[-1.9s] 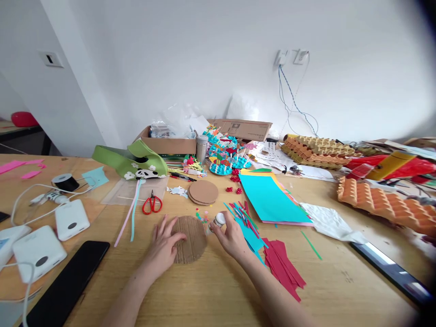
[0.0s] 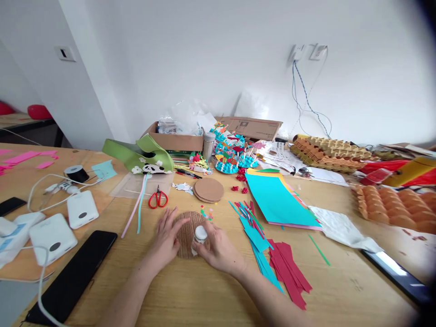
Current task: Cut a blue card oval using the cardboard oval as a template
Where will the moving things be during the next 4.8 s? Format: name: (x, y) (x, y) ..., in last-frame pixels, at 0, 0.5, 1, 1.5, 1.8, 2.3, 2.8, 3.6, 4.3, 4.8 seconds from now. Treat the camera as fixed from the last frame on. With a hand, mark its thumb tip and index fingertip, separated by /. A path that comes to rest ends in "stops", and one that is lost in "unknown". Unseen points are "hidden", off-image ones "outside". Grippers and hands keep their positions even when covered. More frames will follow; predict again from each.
small white glue bottle: (200, 237) (201, 240) (190, 234) (202, 221) (192, 208) (188, 207) (181, 218) (195, 201) (202, 204) (211, 212)
left hand: (170, 240)/(188, 221) (170, 240)/(187, 218) (173, 237)/(183, 214) (172, 237)/(180, 213) (172, 237)/(176, 210) (172, 238)/(172, 209) (172, 238)/(171, 208) (171, 239)/(179, 223) (172, 241)/(185, 232) (172, 241)/(185, 231)
right hand: (196, 245)/(198, 239) (200, 244)/(204, 240) (189, 241)/(194, 239) (196, 225)/(201, 223) (188, 212)/(193, 210) (183, 212)/(187, 209) (179, 220)/(182, 216) (189, 207)/(193, 205) (198, 209)/(202, 208) (207, 218)/(211, 216)

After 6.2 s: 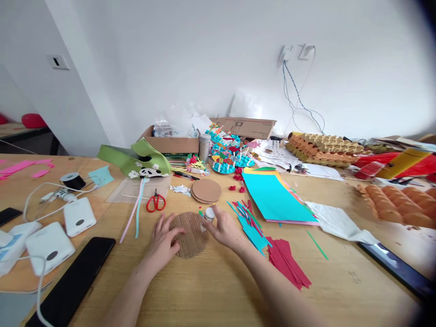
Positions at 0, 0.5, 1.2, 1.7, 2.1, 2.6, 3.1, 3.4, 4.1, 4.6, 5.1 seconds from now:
small white glue bottle: (208, 216) (197, 226) (208, 211) (194, 203) (187, 206) (204, 203) (203, 209) (203, 210) (212, 215) (208, 204) (217, 213)
right hand: (205, 224)/(208, 221) (195, 230)/(200, 227) (204, 214)/(208, 212) (191, 207)/(196, 205) (186, 209)/(191, 206) (202, 208)/(206, 207) (201, 212)/(205, 211) (201, 212)/(205, 211) (208, 216)/(212, 216) (205, 207)/(210, 207) (213, 216)/(218, 217)

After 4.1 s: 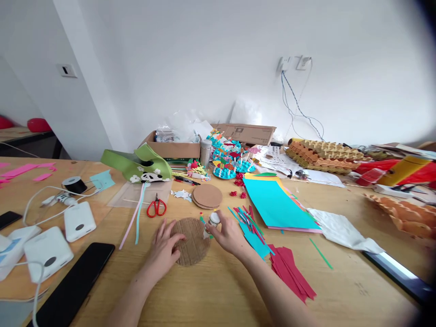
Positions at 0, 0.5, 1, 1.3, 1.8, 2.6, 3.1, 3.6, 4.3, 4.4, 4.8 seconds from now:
small white glue bottle: (213, 221) (209, 209) (218, 218) (216, 218) (208, 211) (218, 230) (215, 223) (207, 224) (226, 184) stops
left hand: (171, 250)/(184, 240) (171, 249)/(184, 239) (172, 248)/(184, 239) (172, 247)/(183, 239) (172, 249)/(184, 239) (172, 248)/(184, 240) (172, 242)/(183, 229) (180, 236)/(182, 227) (172, 232)/(172, 217) stops
right hand: (209, 222)/(213, 221) (206, 212)/(211, 213) (214, 222)/(219, 222) (212, 221)/(217, 221) (205, 214)/(209, 214) (213, 235)/(218, 234) (223, 219)/(221, 221) (213, 224)/(214, 222) (223, 182)/(226, 182) (224, 183)/(226, 183) (226, 187)/(228, 183)

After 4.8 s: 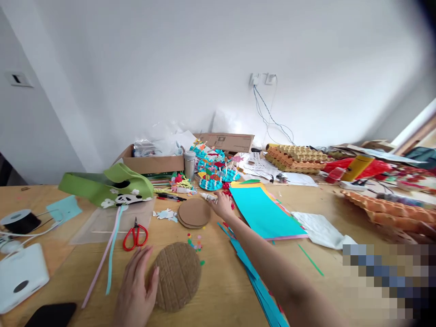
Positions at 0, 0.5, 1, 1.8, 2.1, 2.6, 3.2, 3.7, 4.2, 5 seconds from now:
brown corrugated cardboard oval: (176, 276) (176, 276) (176, 276) (171, 278) (170, 279) (187, 280) (260, 242) (343, 261) (347, 265) (267, 260)
blue card sheet: (263, 213) (263, 213) (263, 213) (263, 213) (263, 213) (263, 213) (263, 213) (263, 213) (269, 214) outside
left hand: (155, 267)/(153, 247) (155, 266)/(149, 247) (142, 262)/(140, 251) (135, 263)/(136, 256) (135, 263)/(137, 256) (148, 263)/(150, 256) (219, 240)/(235, 247) (262, 231)/(260, 234) (254, 207)/(257, 210) outside
right hand: (213, 200)/(214, 195) (267, 229)/(266, 226) (218, 261)/(216, 258) (197, 271)/(198, 275) (194, 280)/(197, 283) (211, 278)/(215, 283) (293, 265)/(295, 270) (400, 311)/(403, 320) (410, 319)/outside (307, 299)/(311, 312)

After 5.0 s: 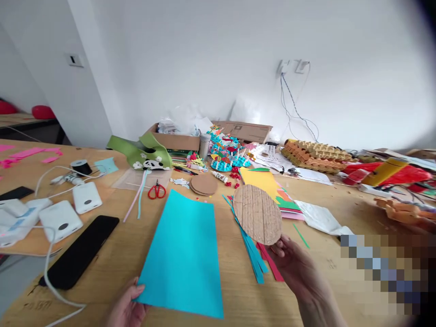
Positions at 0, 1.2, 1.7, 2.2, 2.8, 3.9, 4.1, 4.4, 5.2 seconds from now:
brown corrugated cardboard oval: (258, 214) (193, 231) (174, 240) (167, 260) (169, 265) stops
blue card sheet: (185, 254) (181, 238) stops
left hand: (144, 282)/(140, 276) (145, 235)/(155, 228) (125, 230)/(147, 229) unknown
right hand: (281, 236)/(283, 247) (218, 239)/(218, 247) (204, 257)/(198, 259) (208, 276)/(189, 266) (207, 275)/(191, 265) (202, 269)/(191, 262) stops

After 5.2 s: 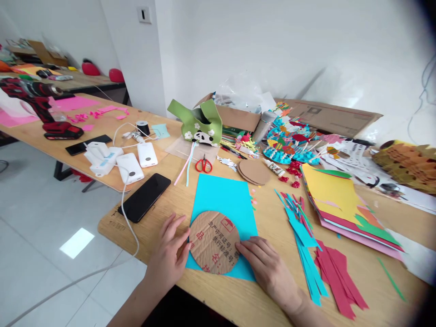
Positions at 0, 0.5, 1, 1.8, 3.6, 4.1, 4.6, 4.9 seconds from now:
brown corrugated cardboard oval: (214, 242) (213, 242) (214, 242) (215, 242) (211, 226) (210, 228) (212, 232) (223, 240)
left hand: (187, 242)/(193, 232) (187, 242)/(194, 232) (187, 241)/(189, 219) (194, 242)/(203, 241) unknown
right hand: (250, 260)/(235, 246) (250, 259)/(235, 246) (250, 260)/(236, 246) (245, 257)/(234, 249) (186, 237)/(182, 215) (187, 238)/(185, 216) (198, 225)/(195, 212) (230, 206)/(221, 208)

